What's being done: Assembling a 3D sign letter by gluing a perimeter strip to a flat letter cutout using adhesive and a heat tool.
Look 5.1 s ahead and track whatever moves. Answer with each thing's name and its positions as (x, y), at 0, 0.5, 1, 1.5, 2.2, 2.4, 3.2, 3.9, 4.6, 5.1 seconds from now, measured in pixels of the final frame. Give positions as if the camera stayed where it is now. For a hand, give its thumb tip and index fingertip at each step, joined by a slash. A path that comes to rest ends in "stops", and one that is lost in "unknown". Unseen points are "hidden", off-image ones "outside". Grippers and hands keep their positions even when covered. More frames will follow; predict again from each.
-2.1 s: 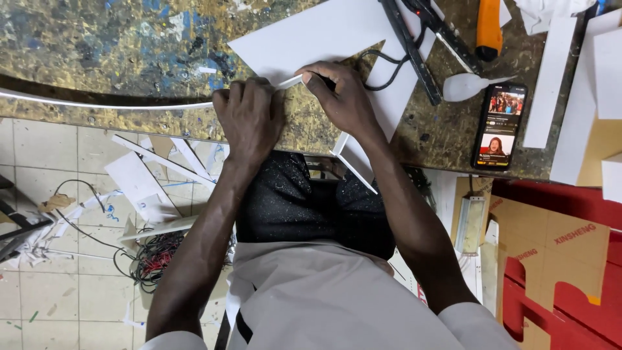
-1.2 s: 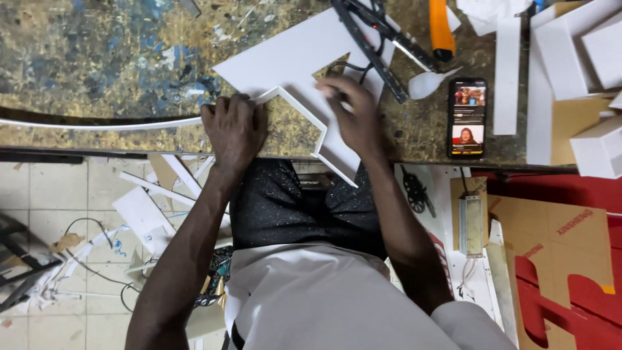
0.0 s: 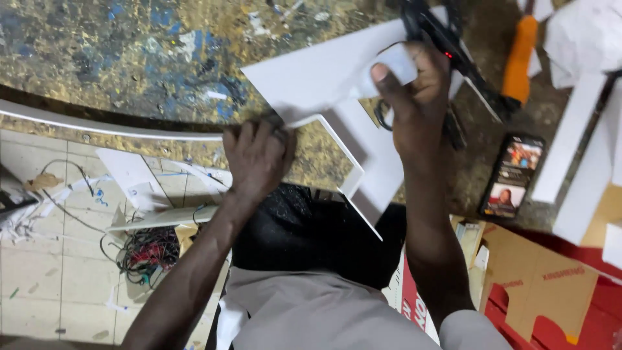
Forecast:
small translucent glue bottle: (389, 68) (355, 71) (358, 73) (343, 82) (337, 81) (359, 80) (420, 146) (480, 172) (472, 172) (472, 172)
long white perimeter strip: (206, 137) (207, 135) (209, 132) (210, 129) (210, 126) (210, 128) (204, 131) (203, 143) (195, 144) (195, 142)
left hand: (295, 127)/(280, 137) (291, 139)/(288, 140) (291, 141)/(287, 141) (291, 138)/(286, 142) (292, 140)/(286, 139) (289, 139)/(286, 142) (289, 130)/(284, 138) (288, 131)/(283, 137) stops
right hand: (382, 68)/(396, 47) (338, 66)/(349, 65) (340, 66)/(350, 67) (326, 80)/(336, 69) (320, 81)/(328, 68) (342, 75)/(349, 70) (408, 150)/(434, 131) (465, 183)/(517, 182) (320, 123)/(311, 123) (316, 115)/(310, 115)

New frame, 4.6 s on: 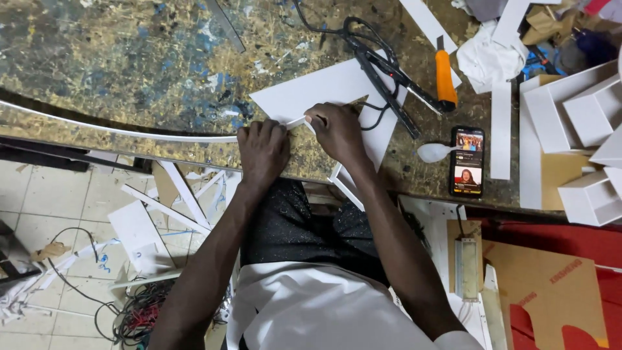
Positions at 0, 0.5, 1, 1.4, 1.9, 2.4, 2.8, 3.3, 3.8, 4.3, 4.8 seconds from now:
long white perimeter strip: (220, 139) (219, 139) (220, 140) (216, 139) (218, 139) (221, 139) (222, 139) (221, 139) (222, 141) (235, 140) (230, 137)
right hand: (309, 118)/(303, 119) (306, 116)/(302, 118) (303, 116)/(306, 123) (299, 113)/(304, 119) (300, 112)/(304, 117) (300, 115)/(305, 118) (307, 110)/(308, 123) (305, 112)/(309, 125) (305, 114)/(306, 124) (339, 142)/(335, 135) (359, 142)/(354, 135)

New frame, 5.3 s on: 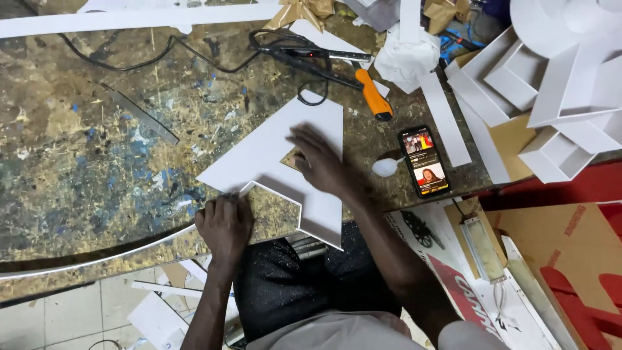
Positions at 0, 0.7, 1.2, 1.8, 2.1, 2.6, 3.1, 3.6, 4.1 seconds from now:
long white perimeter strip: (183, 230) (174, 205) (150, 195) (148, 216) (156, 237) (152, 239) (155, 235) (168, 225) (164, 231)
white letter A cutout: (276, 158) (273, 149) (272, 143) (272, 144) (274, 152) (265, 143) (262, 142) (266, 141) (267, 146)
left hand: (241, 198)/(237, 198) (234, 177)/(230, 175) (209, 177)/(199, 175) (211, 187)/(207, 180) (215, 205)/(209, 196) (214, 202)/(214, 188) (215, 202)/(211, 191) (232, 188)/(227, 184) (232, 193)/(227, 187)
right hand: (296, 160)/(286, 138) (301, 199)/(299, 171) (296, 195)/(296, 171) (298, 204)/(296, 173) (306, 205)/(301, 182) (250, 170)/(244, 170) (235, 174)/(234, 177) (236, 174)/(233, 174) (244, 176)/(236, 170)

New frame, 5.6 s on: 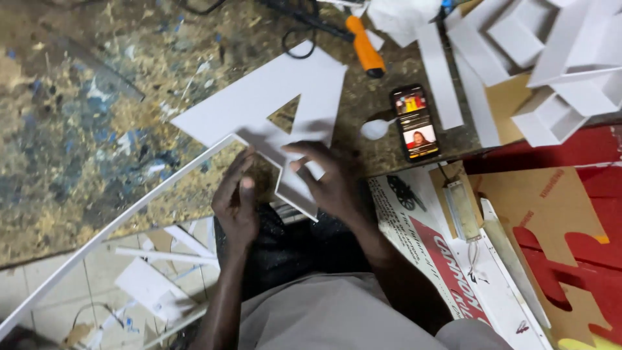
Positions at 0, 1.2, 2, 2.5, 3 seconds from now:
long white perimeter strip: (167, 182) (167, 182) (167, 182) (130, 212) (77, 247)
white letter A cutout: (262, 113) (262, 113) (262, 113) (258, 115) (247, 122)
left hand: (248, 178)/(252, 160) (289, 195)/(319, 147) (235, 170)/(239, 155) (220, 173)/(219, 162) (197, 190)/(194, 171)
right hand: (292, 165)/(282, 150) (306, 221)/(282, 166) (304, 155)/(295, 150) (307, 158)/(304, 151) (294, 127)/(316, 131)

